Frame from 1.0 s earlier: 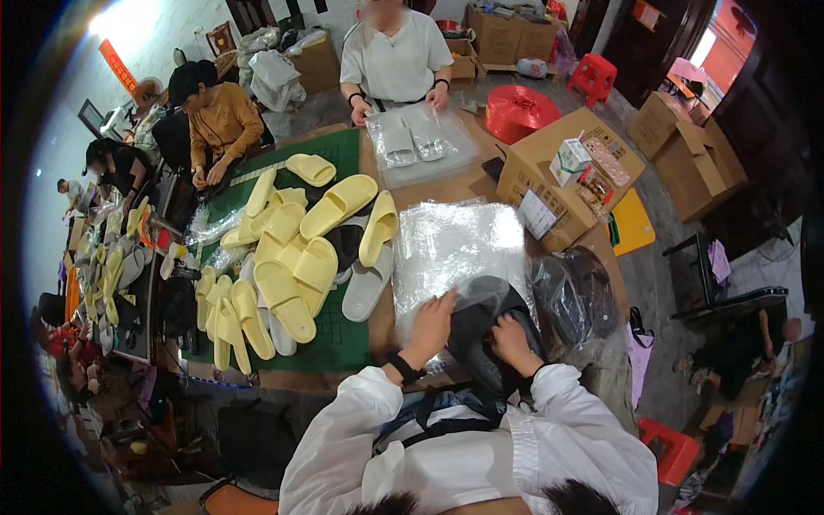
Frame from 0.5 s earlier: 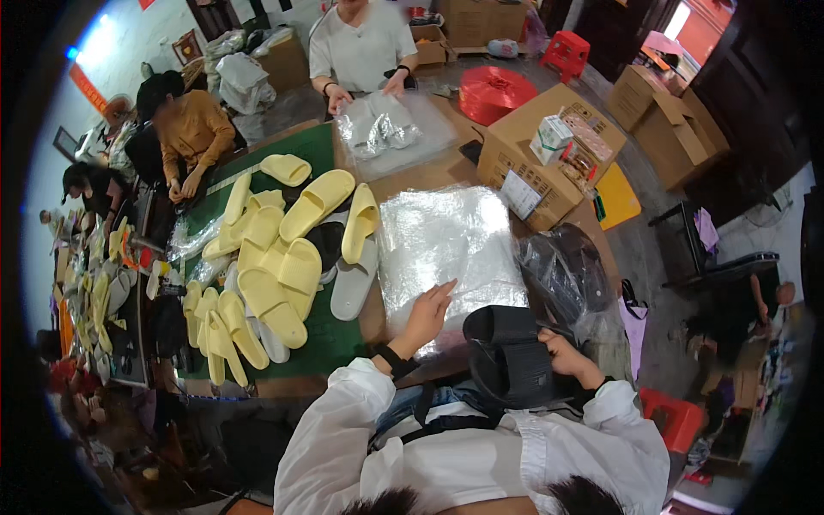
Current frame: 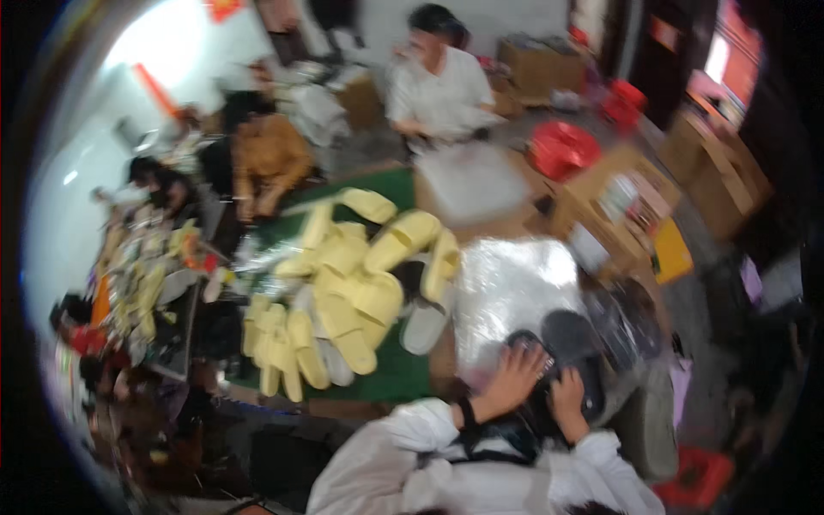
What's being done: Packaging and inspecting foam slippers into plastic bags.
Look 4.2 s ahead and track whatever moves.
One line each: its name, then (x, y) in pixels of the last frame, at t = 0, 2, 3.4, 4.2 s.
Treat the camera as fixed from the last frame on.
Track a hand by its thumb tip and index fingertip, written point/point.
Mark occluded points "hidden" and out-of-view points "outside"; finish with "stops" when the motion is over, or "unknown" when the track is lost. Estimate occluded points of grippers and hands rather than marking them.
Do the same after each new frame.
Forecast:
pair of black slippers: (556, 367) outside (567, 327) (645, 347)
clear plastic bag: (518, 309) outside (561, 332) (643, 349)

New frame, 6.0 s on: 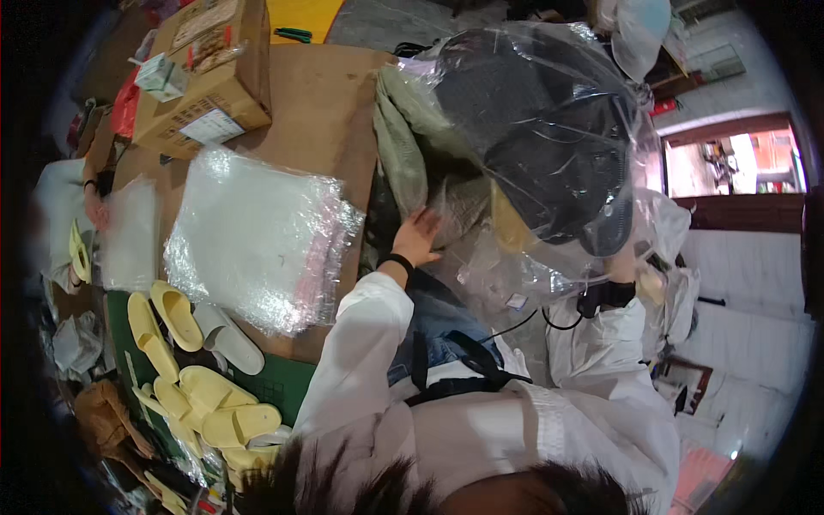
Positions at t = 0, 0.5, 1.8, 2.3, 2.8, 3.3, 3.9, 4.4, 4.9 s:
pair of black slippers: (566, 174) (460, 181) (448, 193) hidden hidden hidden hidden hidden hidden
clear plastic bag: (556, 200) (458, 203) (450, 198) hidden hidden hidden hidden hidden hidden
stack of bagged slippers: (515, 84) (443, 107) (441, 177) hidden hidden hidden hidden hidden hidden
large green woven sack: (431, 148) (522, 136) (447, 147) (423, 151) stops
left hand: (438, 249)/(443, 216) (420, 258)/(420, 252) (426, 269)/(439, 266) (431, 363)/(439, 343) outside/(556, 491) outside outside (413, 505)/(414, 505) (384, 476)/(384, 460)
right hand: (594, 232)/(603, 209) (511, 205)/(502, 194) (483, 209)/(484, 197) (489, 204)/(453, 215) (675, 239)/(651, 355) (523, 438)/(497, 463) (441, 491)/(423, 507) (436, 487)/(425, 480) (370, 498)/(357, 514)

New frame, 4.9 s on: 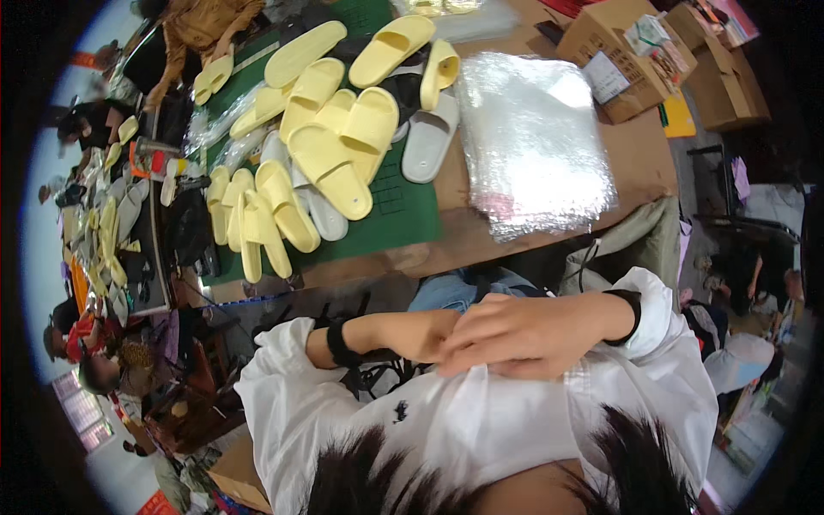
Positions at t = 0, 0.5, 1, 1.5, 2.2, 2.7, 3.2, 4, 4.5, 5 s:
yellow foam slipper: (330, 170) (330, 170) (330, 170) (330, 170) (323, 166) (335, 171) (327, 193) (338, 195) stops
yellow foam slipper: (369, 131) (369, 131) (369, 131) (369, 131) (368, 128) (378, 123) (394, 137) (443, 78) (563, 154) (543, 149)
left hand: (462, 368)/(473, 357) (460, 368)/(465, 358) (464, 384)/(472, 375) (461, 358)/(463, 352) (352, 178)/(335, 159) (321, 178)/(298, 157) (317, 196)/(291, 188) (414, 198)/(409, 172) (514, 218)/(524, 200) (518, 235)/(521, 211)
right hand: (502, 372)/(464, 373) (542, 377)/(528, 374) (578, 341)/(559, 348) (484, 235)/(479, 237) (375, 159)/(377, 137) (390, 164)/(386, 142) (427, 186)/(411, 159) (459, 134)/(456, 109) (566, 171)/(568, 155) (488, 172)/(490, 136)

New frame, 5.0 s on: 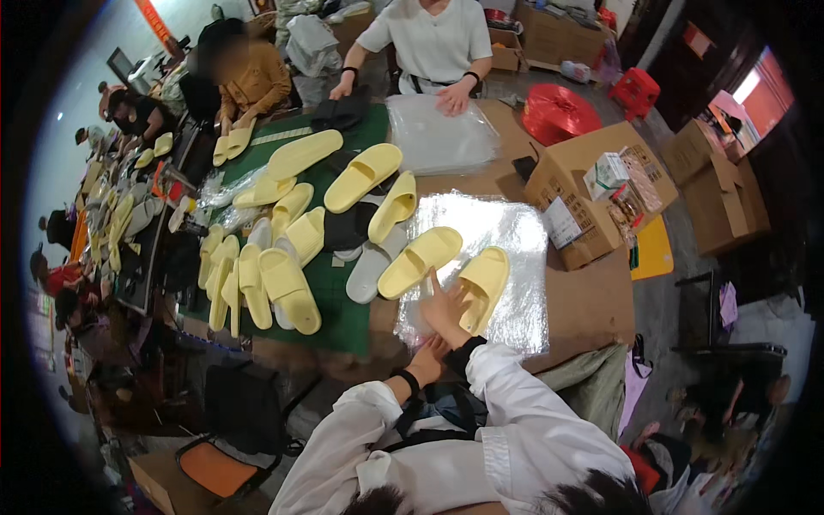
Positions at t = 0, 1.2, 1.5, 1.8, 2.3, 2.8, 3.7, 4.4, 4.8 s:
yellow foam slipper: (480, 290) (499, 395) (463, 400) (460, 385) (462, 336) (465, 304) hidden (437, 311) (420, 317)
yellow foam slipper: (420, 261) (490, 368) (496, 382) (507, 371) (536, 379) (525, 335) hidden (421, 313) (423, 325)
clear plastic bag: (479, 264) (479, 264) (479, 278) (476, 275) (488, 275) (488, 229) (400, 203) (374, 267) (381, 262)
left hand: (444, 364)/(453, 343) (457, 338)/(463, 314) (447, 330)/(464, 312) (450, 321)/(459, 304) (450, 328)/(461, 307) (438, 329)/(461, 318) (439, 341)/(445, 327) (363, 325)/(354, 303) (374, 323)/(373, 306)
right hand: (422, 303)/(433, 270) (520, 396)/(516, 387) (482, 406)/(483, 398) (479, 386)/(481, 383) (475, 354)/(481, 348) (477, 337)/(483, 329) (451, 323)/(453, 305) (448, 311)/(449, 292) (437, 323)/(441, 311)

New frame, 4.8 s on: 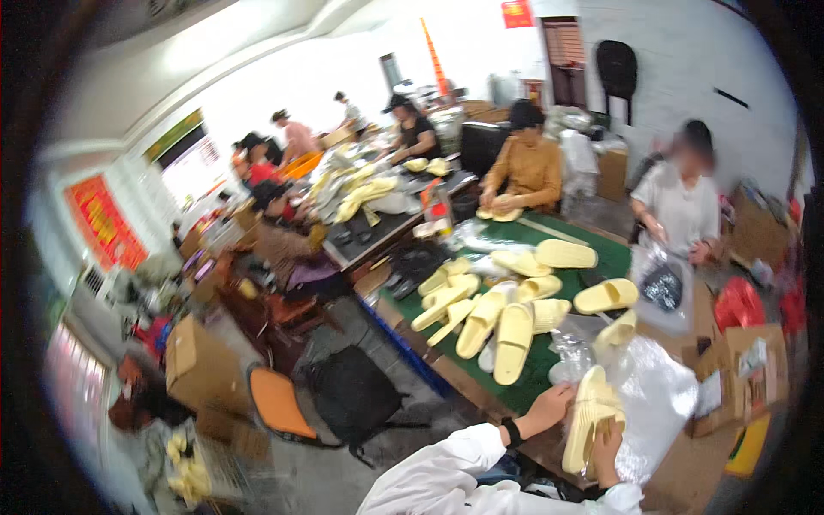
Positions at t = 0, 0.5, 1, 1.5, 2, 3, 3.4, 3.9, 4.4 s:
yellow foam slipper: (586, 418) (580, 389) (618, 403) (600, 510) outside outside outside outside outside
yellow foam slipper: (608, 412) (593, 405) (631, 419) outside outside outside outside outside outside
clear plastic bag: (595, 360) (601, 333) (650, 366) (664, 461) (639, 489) outside (600, 510) (609, 496) (606, 484)
left hand: (568, 397)/(577, 385) (578, 370)/(592, 356) (593, 404)/(607, 401) (624, 468)/(638, 461) outside/(628, 509) outside outside (567, 505)/(579, 498) (576, 491)/(588, 478)
right hand: (598, 427)/(605, 420) (592, 403)/(596, 395) (612, 430)/(612, 430) outside outside outside outside outside outside

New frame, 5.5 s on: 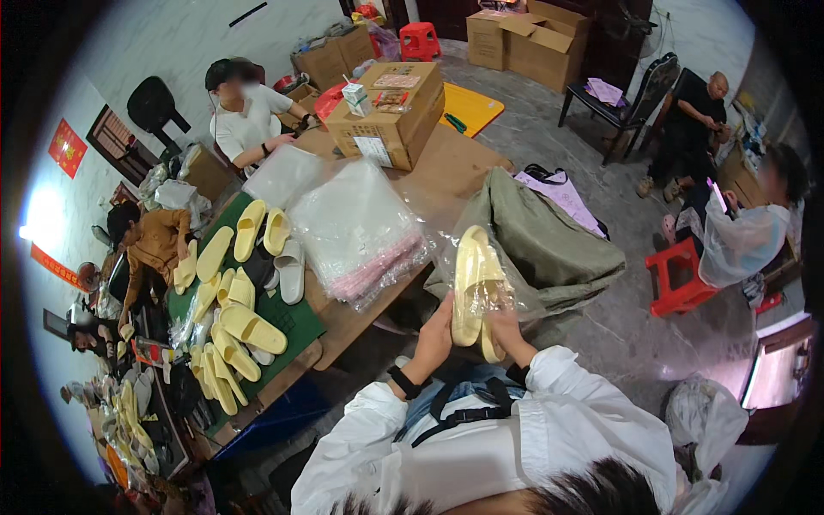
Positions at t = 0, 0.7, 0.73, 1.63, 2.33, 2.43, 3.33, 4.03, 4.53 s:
yellow foam slipper: (470, 286) (475, 305) (476, 306) hidden hidden hidden hidden hidden hidden
yellow foam slipper: (492, 290) (496, 317) (497, 318) hidden hidden hidden hidden hidden hidden
clear plastic bag: (474, 264) (482, 308) (483, 308) hidden hidden hidden hidden hidden hidden
large green woven sack: (541, 242) (541, 242) (541, 242) (504, 273) (510, 277) stops
small wooden stool: hidden hidden hidden hidden (325, 345) (329, 364) (384, 371) (473, 386) (471, 378)
left hand: (451, 316)/(452, 290) (476, 318)/(477, 296) (480, 319)/(482, 296) (430, 417)/(432, 413) (438, 465)/(422, 459) (443, 475)/(424, 470) (459, 485)/(449, 476) (445, 482)/(440, 474) (379, 476)/(374, 467)
right hand: (487, 307)/(494, 287) (501, 326)/(513, 282) (502, 328)/(514, 281) (464, 305)/(455, 291) (306, 338)/(307, 339) (313, 362)/(307, 356) (410, 384)/(412, 382) (506, 389)/(510, 379) (446, 395)/(443, 384)

